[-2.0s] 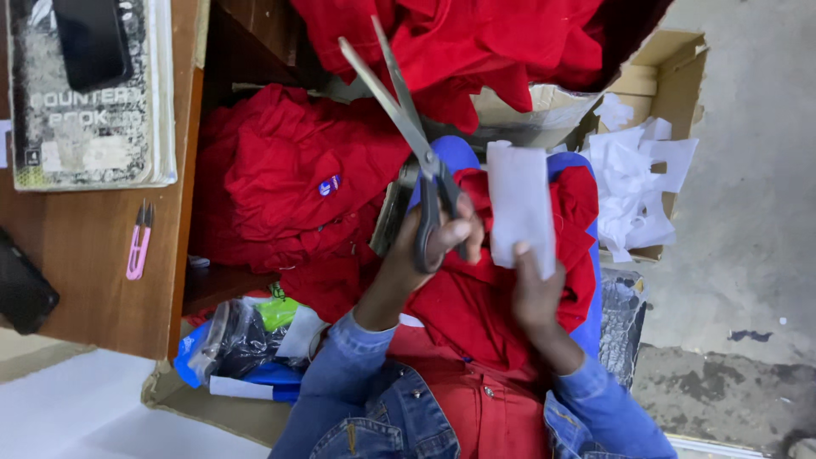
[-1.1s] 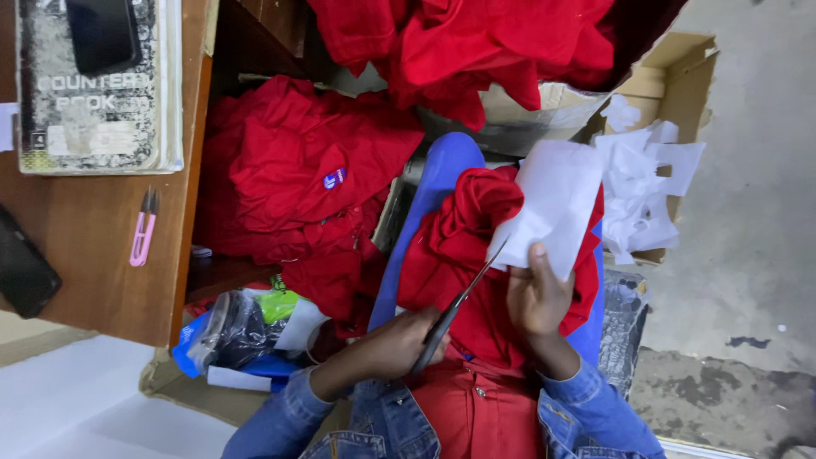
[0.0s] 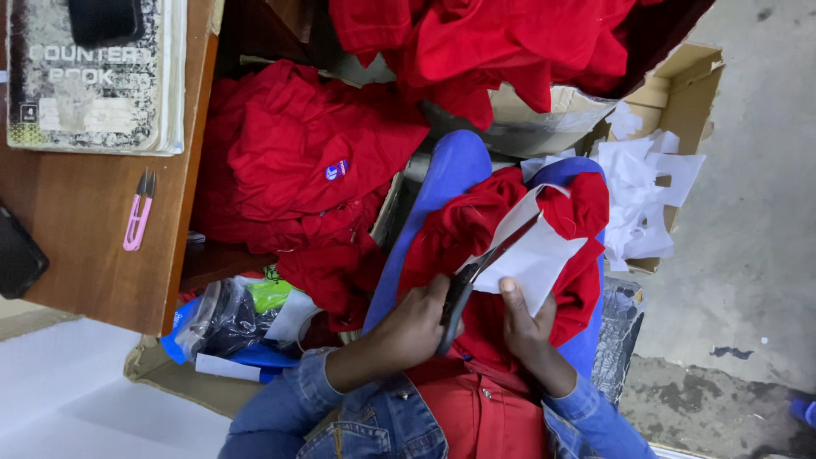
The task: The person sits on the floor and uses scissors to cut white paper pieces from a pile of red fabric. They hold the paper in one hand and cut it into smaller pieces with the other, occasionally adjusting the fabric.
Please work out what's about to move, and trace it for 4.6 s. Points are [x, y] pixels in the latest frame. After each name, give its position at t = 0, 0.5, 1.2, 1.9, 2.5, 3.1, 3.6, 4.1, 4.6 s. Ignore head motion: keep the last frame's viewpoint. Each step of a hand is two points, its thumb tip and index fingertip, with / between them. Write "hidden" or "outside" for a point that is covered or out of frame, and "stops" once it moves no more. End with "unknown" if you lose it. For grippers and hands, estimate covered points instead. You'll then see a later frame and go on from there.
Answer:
large black-handled scissors: [477, 266] [452, 283] [457, 292] [469, 262] [400, 112] [421, 162] [430, 183] [411, 175] [444, 191]
red polo shirt: [465, 236] [479, 251] [466, 245] [480, 248] [488, 238] [502, 260] [508, 284] [486, 281] [492, 277]
white backing paper piece: [533, 252] [543, 257] [543, 272] [537, 272] [629, 161] hidden hidden hidden hidden
small white backing paper piece: hidden hidden hidden hidden [458, 132] [509, 215] [504, 234] [480, 209] [520, 221]
left hand: [459, 320]/[449, 309] [400, 285]/[398, 276] [432, 328]/[419, 323] [456, 311]/[444, 299] [426, 143]/[405, 140] [468, 208]/[452, 195] [489, 251]/[477, 229] [466, 231]/[445, 214] [471, 226]/[462, 216]
right hand: [507, 279]/[508, 268] [516, 269]/[517, 251] [516, 285]/[520, 259] [516, 268]/[520, 265] [613, 176]/[630, 165] [528, 204]/[530, 192] [551, 215]/[547, 188] [495, 254]/[507, 231] [533, 237]/[521, 253]

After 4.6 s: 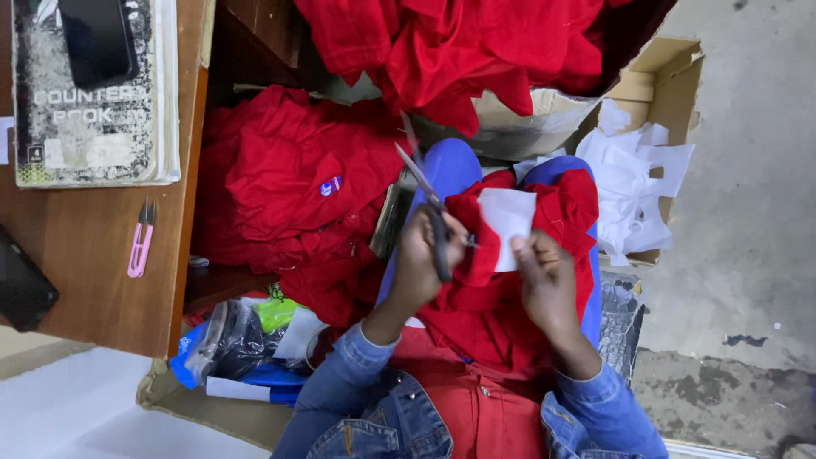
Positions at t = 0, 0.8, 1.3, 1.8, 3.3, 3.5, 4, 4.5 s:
large black-handled scissors: [432, 200] [429, 300] [431, 289] [443, 303] [419, 312] [419, 308] [422, 312] [430, 277]
red polo shirt: [485, 280] [462, 256] [438, 253] [460, 248] [453, 245] [447, 244] [450, 246] [459, 238]
small white backing paper piece: [507, 224] [493, 200] [469, 222] [507, 264] [470, 284] [462, 286] [454, 298] [467, 295]
left hand: [461, 232]/[451, 223] [420, 348]/[413, 345] [419, 341]/[410, 330] [410, 341]/[406, 325] [373, 360]/[378, 335] [381, 363]/[381, 339] [386, 357]/[385, 340] [422, 323]/[410, 310]
right hand: [520, 238]/[511, 254] [490, 217]/[492, 235] [468, 257]/[469, 259] [496, 292]/[495, 266] [481, 280]/[480, 293] [480, 284]/[470, 287] [469, 296]/[459, 292] [474, 290]/[488, 301]

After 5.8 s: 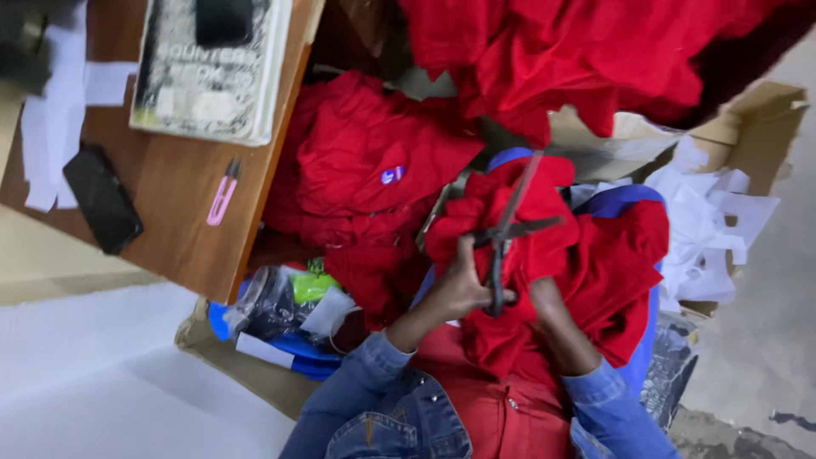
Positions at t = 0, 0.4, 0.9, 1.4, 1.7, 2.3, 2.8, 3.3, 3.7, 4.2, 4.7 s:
large black-handled scissors: [502, 232] [438, 243] [324, 255] [504, 253] [474, 232] [510, 215] [537, 251] [481, 176] [511, 181] [567, 235] [503, 181]
red polo shirt: [504, 229] [466, 259] [331, 292] [365, 287] stops
red polo shirt: [612, 274] [612, 274] [612, 274] [624, 282] [626, 295] [652, 249] [590, 302] [669, 339] outside [688, 264] [721, 242]
white backing paper piece: hidden hidden hidden hidden hidden [579, 296] [626, 237] [602, 238] [590, 246] [634, 223] [657, 213]
left hand: [516, 295]/[483, 235] [408, 267]/[415, 229] [311, 285]/[294, 276] [504, 289]/[498, 277] [487, 265]/[480, 251] [545, 263]/[535, 249] [550, 255]/[543, 245] [522, 238]/[514, 211] [579, 259]/[570, 214] [587, 315]/[580, 285] [540, 231]/[524, 234]
right hand: [477, 278]/[502, 238] [541, 253]/[536, 252] [553, 279]/[572, 240] [512, 285]/[517, 263] [506, 287]/[506, 270] [577, 260]/[575, 240] [597, 292]/[603, 257] [569, 274]/[571, 252] [530, 324]/[583, 260] [632, 281]/[623, 299] [624, 255]/[628, 251]

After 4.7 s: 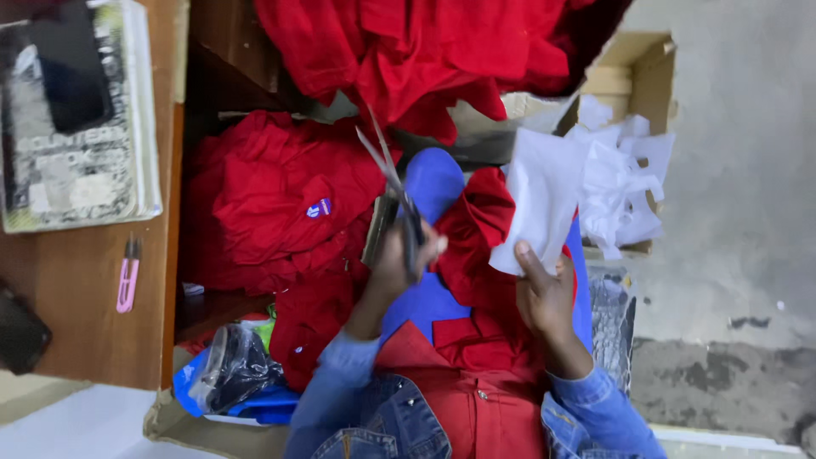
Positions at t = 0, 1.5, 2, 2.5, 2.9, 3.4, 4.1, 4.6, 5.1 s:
large black-handled scissors: [404, 201] [471, 278] [438, 293] [446, 305] [448, 309] [438, 309] [447, 317] [446, 316] [439, 318]
red polo shirt: [485, 261] [456, 252] [465, 253] [458, 251] [455, 254] [466, 255] [457, 254] [463, 252] [483, 252]
white backing paper piece: [541, 201] [523, 234] [516, 261] [521, 263] [512, 285] [529, 281] [524, 281] [513, 308] [514, 323]
left hand: [449, 240]/[437, 246] [469, 323]/[455, 317] [389, 305]/[388, 301] [421, 353]/[419, 329] [433, 362]/[418, 346] [390, 322]/[390, 302] [419, 361]/[412, 347] [418, 355]/[413, 347] [398, 323]/[398, 295]
right hand: [522, 247]/[527, 241] [490, 282]/[488, 280] [491, 273]/[495, 268] [502, 278]/[506, 267] [494, 301]/[495, 293] [527, 282]/[525, 271] [519, 296]/[517, 283] [505, 317]/[506, 300] [532, 302]/[528, 299]

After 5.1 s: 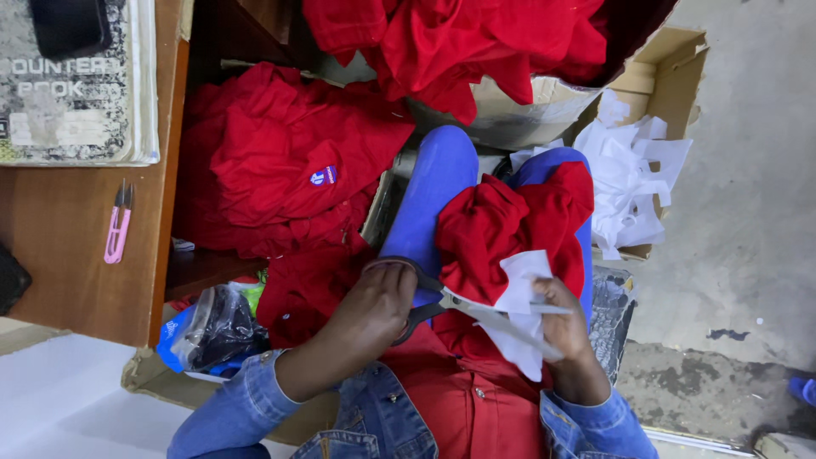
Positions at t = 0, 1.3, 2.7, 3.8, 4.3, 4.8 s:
large black-handled scissors: [451, 300] [424, 312] [426, 179] outside outside outside
red polo shirt: [497, 236] [502, 232] [474, 227] [262, 180] stops
red polo shirt: hidden hidden hidden outside outside [558, 28]
white backing paper piece: [520, 310] [486, 316] hidden hidden hidden hidden
left hand: [408, 302]/[410, 273] [378, 360]/[379, 340] [456, 256]/[440, 209] outside unknown
right hand: [541, 291]/[537, 287] [483, 296]/[497, 267] [445, 326]/[455, 245] outside outside [475, 178]/[496, 180]

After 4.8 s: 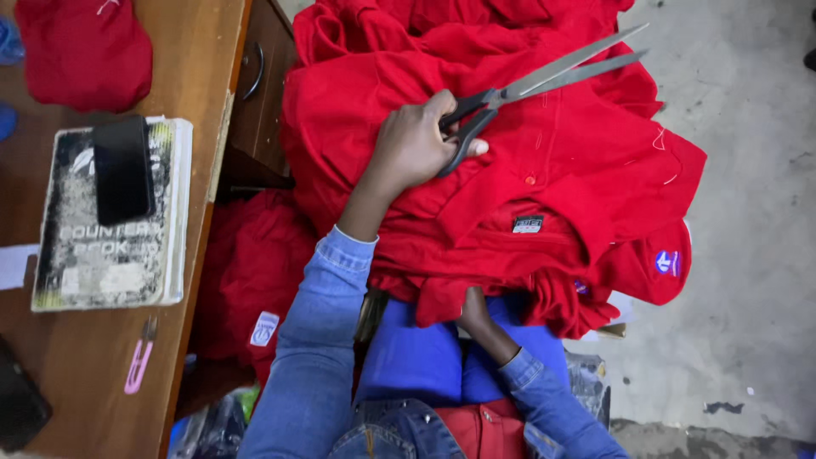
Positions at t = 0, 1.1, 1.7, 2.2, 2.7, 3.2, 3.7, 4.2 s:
large black-handled scissors: [500, 97] [252, 206] [357, 232] [499, 309] [465, 345] [448, 342] [424, 329] [399, 298]
red polo shirt: [491, 185] [467, 284] [470, 312] [511, 311] [476, 325] [480, 316] [476, 318] [472, 297]
white backing paper piece: hidden hidden hidden hidden [486, 409] [510, 376] [501, 446] [488, 350]
left hand: [486, 141]/[447, 116] [322, 228]/[307, 233] [377, 281]/[367, 271] [494, 349]/[481, 325] [476, 402]/[470, 378] [495, 412]/[485, 372] [448, 340]/[446, 337] [441, 332]/[437, 323]
right hand: [448, 285]/[466, 286] [551, 346]/[540, 336] [431, 442]/[430, 426] [586, 382]/[594, 377] outside/[448, 456] [527, 381]/[520, 380] [545, 364]/[472, 356] [537, 338]/[505, 326]

